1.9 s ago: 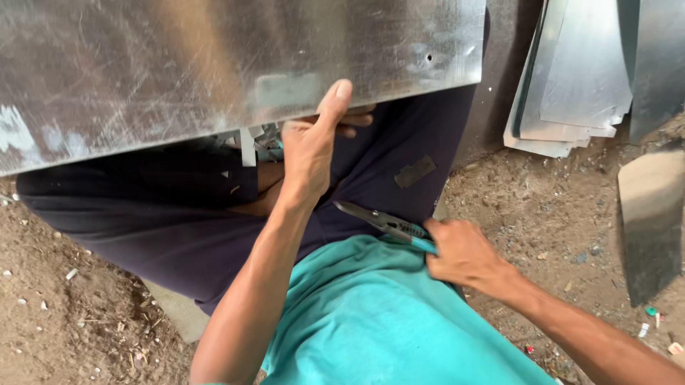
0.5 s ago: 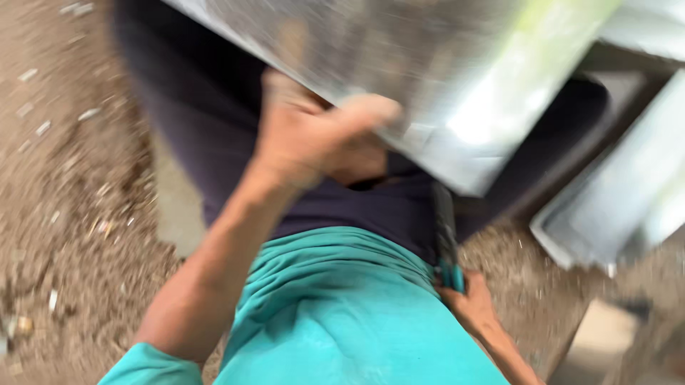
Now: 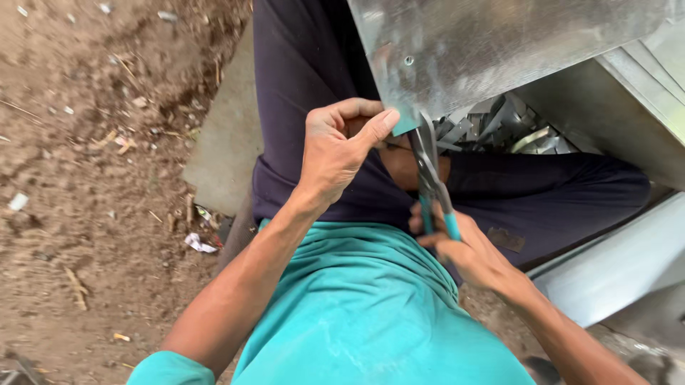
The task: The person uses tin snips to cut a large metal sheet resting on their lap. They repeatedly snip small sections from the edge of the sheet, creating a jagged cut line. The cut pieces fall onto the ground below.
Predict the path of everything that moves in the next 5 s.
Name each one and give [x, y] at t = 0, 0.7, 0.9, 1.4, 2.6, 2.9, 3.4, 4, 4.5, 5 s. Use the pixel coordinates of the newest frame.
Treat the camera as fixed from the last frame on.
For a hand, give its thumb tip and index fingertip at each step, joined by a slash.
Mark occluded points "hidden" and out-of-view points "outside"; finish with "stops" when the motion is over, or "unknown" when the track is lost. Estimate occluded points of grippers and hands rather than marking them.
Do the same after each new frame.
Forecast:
large shiny metal sheet: [492, 45] [461, 14] [452, 11] [447, 0] outside outside outside [678, 67] [599, 24] [537, 2]
tin snips with teal handles: [430, 180] [439, 178] [423, 175] [417, 166] [517, 127] [531, 124] [462, 212] [454, 208] [466, 193] [465, 168]
left hand: [394, 114]/[397, 115] [379, 98]/[379, 110] [377, 104]/[375, 120] [376, 121]/[373, 131] [455, 78]/[463, 53] [464, 73]/[466, 64] [549, 133]/[547, 119] [592, 166]/[587, 163] [564, 156]/[559, 152] [476, 89]/[469, 86]
right hand: [439, 247]/[418, 212] [429, 217]/[422, 210] [427, 219]/[416, 205] [421, 206]/[420, 204] [562, 173]/[538, 152] [584, 153]/[566, 147] [470, 258]/[456, 213] [471, 244]/[469, 216] [459, 212]/[458, 200] [498, 215]/[485, 193]

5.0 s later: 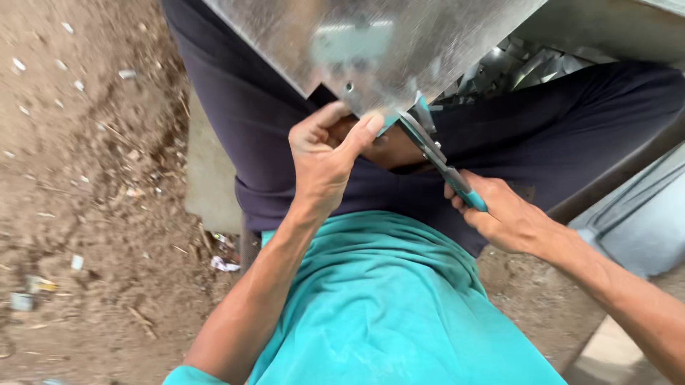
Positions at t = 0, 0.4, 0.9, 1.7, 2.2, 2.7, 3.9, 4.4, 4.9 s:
large shiny metal sheet: [375, 45] [371, 53] [333, 13] outside outside [529, 20] [522, 55] [524, 56] [506, 65]
tin snips with teal handles: [441, 163] [440, 160] [436, 207] [465, 278] [464, 258] stops
small dark metal marking gauge: [521, 192] [521, 192] [521, 192] [521, 192] hidden hidden [592, 198] [605, 229] [549, 201]
left hand: [377, 123]/[371, 121] [371, 116]/[360, 133] [389, 102]/[385, 98] [470, 299]/[499, 279] outside [437, 156]/[409, 189] [537, 137]/[605, 141] [528, 145]/[596, 148] [530, 153]/[606, 148]
right hand: [468, 216]/[451, 196] [467, 206]/[452, 194] [463, 265]/[463, 267] [485, 259]/[504, 220] [477, 179]/[454, 172] [539, 285]/[534, 288] [620, 205]/[637, 199] [651, 240]/[643, 225] [558, 194]/[571, 189]

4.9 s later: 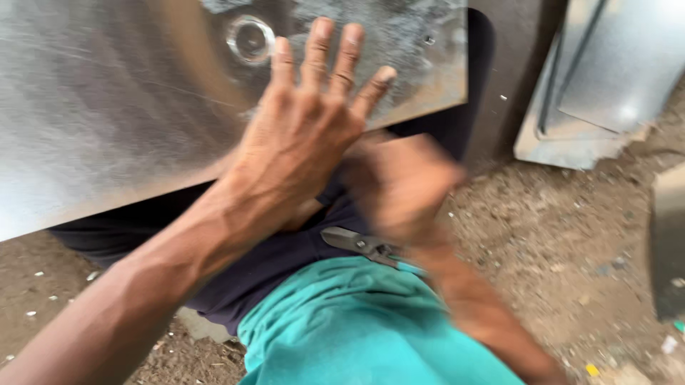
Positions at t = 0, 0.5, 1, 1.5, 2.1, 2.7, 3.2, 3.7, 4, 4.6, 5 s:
large shiny metal sheet: [203, 91] [185, 66] [176, 175] [158, 198] [153, 195] [200, 132] [195, 143] [177, 155] [158, 151] [159, 96] [164, 92]
tin snips with teal handles: [372, 248] [372, 248] [418, 252] [267, 213] [315, 187] [357, 173] [349, 175] [340, 164] [341, 151] [370, 154] [369, 127]
small dark metal marking gauge: [443, 119] [395, 125] stops
left hand: [331, 122]/[387, 66] [407, 202]/[400, 166] [152, 246]/[153, 227] [198, 253]/[192, 218] [176, 239]/[183, 222] [312, 127]/[311, 113] [300, 142]/[303, 134] [299, 168]/[301, 155] [295, 174]/[294, 159] [328, 85]/[326, 64] [352, 73]/[348, 59]
right hand: [365, 150]/[381, 133] [433, 190]/[440, 156] [444, 259]/[439, 247] [358, 227]/[333, 207] [384, 215]/[370, 205] [359, 246]/[337, 207] [350, 234]/[337, 224] [337, 226]/[332, 220] [331, 219]/[332, 213] [349, 228]/[327, 188] [340, 210]/[330, 194]

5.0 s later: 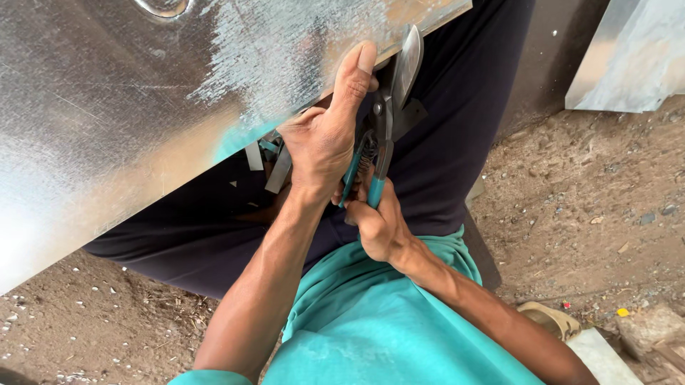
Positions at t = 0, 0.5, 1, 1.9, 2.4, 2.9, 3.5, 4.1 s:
large shiny metal sheet: [161, 94] [165, 113] [112, 176] [107, 186] [121, 170] [90, 139] [119, 127] [66, 134]
tin snips with teal handles: [385, 123] [384, 159] [303, 155] [266, 170] [332, 171] [354, 145] [364, 133] [462, 166]
left hand: [368, 66]/[363, 48] [318, 85]/[319, 70] [168, 218]/[142, 197] [176, 230]/[148, 195] [159, 225]/[150, 222] [230, 125]/[245, 109] [280, 95]/[293, 79] [63, 224]/[76, 216]
right hand: [354, 213]/[344, 196] [384, 238]/[357, 210] [353, 192]/[323, 169] [307, 194]/[302, 189] [382, 212]/[363, 204] [369, 226]/[347, 199] [369, 205]/[362, 203] [442, 222]/[426, 216]

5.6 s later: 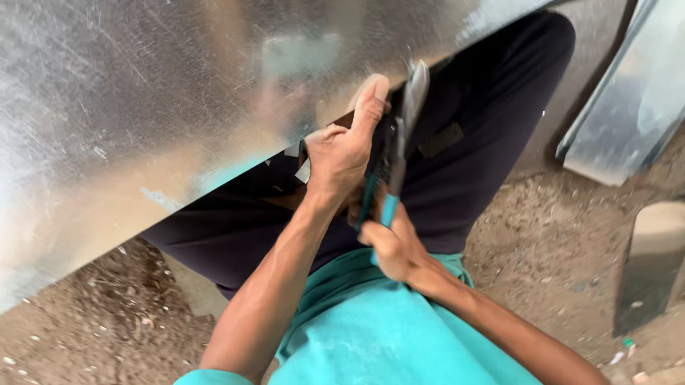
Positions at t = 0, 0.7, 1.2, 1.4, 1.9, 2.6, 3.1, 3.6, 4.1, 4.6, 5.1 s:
large shiny metal sheet: [198, 102] [172, 105] [156, 130] [167, 132] [116, 174] [132, 178] [102, 205] [74, 193] [62, 201] [57, 178] [169, 129]
tin snips with teal handles: [396, 155] [431, 167] [403, 187] [376, 195] [322, 215] [319, 159] [278, 189] [291, 174] [374, 246] [355, 265] [355, 265]
small dark metal marking gauge: [441, 139] [441, 139] [441, 139] [441, 139] [441, 139] [441, 139] [441, 139] [441, 139] [441, 139] [441, 139] [418, 118]
left hand: [379, 106]/[380, 97] [394, 94]/[393, 79] [262, 200]/[275, 180] outside [201, 188]/[216, 176] [213, 191]/[229, 167] [249, 158]/[250, 142] [212, 155]/[232, 138] [237, 128]/[245, 120] [5, 304]/outside [229, 205]/[234, 209]
right hand: [365, 232]/[356, 212] [458, 222]/[457, 217] [393, 232]/[384, 226] [374, 241]/[369, 239] [376, 237]/[359, 228] [384, 171]/[384, 164] [304, 259]/[298, 247] [347, 188]/[352, 187] [415, 285]/[433, 256] [281, 152]/[270, 137] [375, 173]/[371, 160]

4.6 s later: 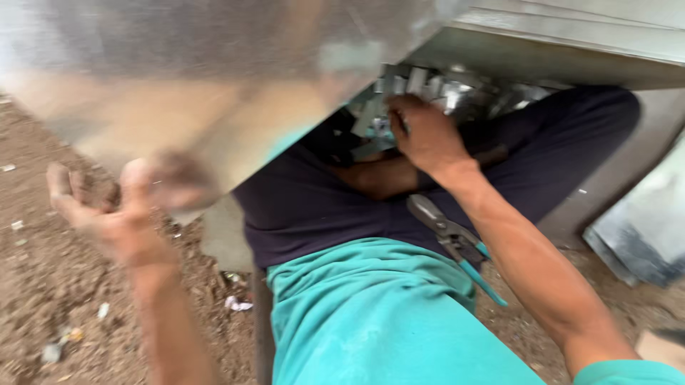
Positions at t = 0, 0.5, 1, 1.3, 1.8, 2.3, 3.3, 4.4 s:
large shiny metal sheet: [214, 75] [320, 63] [324, 43] [317, 50] [324, 56] [312, 48] [425, 45] [343, 69]
tin snips with teal handles: [452, 237] [452, 237] [452, 237] [452, 237] [452, 237] [452, 237] [515, 232] [456, 224]
small dark metal marking gauge: [490, 156] [497, 131] [507, 97] [504, 75] [517, 95] [511, 133] [501, 191] [501, 191]
left hand: [135, 168]/[58, 163] [343, 150]/[341, 158] [410, 126]/[398, 160] [409, 124]/[402, 149] [407, 129]/[408, 152] [411, 135]/[410, 160] [521, 137]/[516, 136] [263, 84]/[256, 103]
right hand: [393, 121]/[386, 106] [474, 168]/[473, 155] [529, 105]/[536, 84] [527, 77]/[526, 63] [538, 113]/[526, 100] [489, 138]/[479, 133] [497, 298]/[476, 262] [466, 269]/[457, 261]

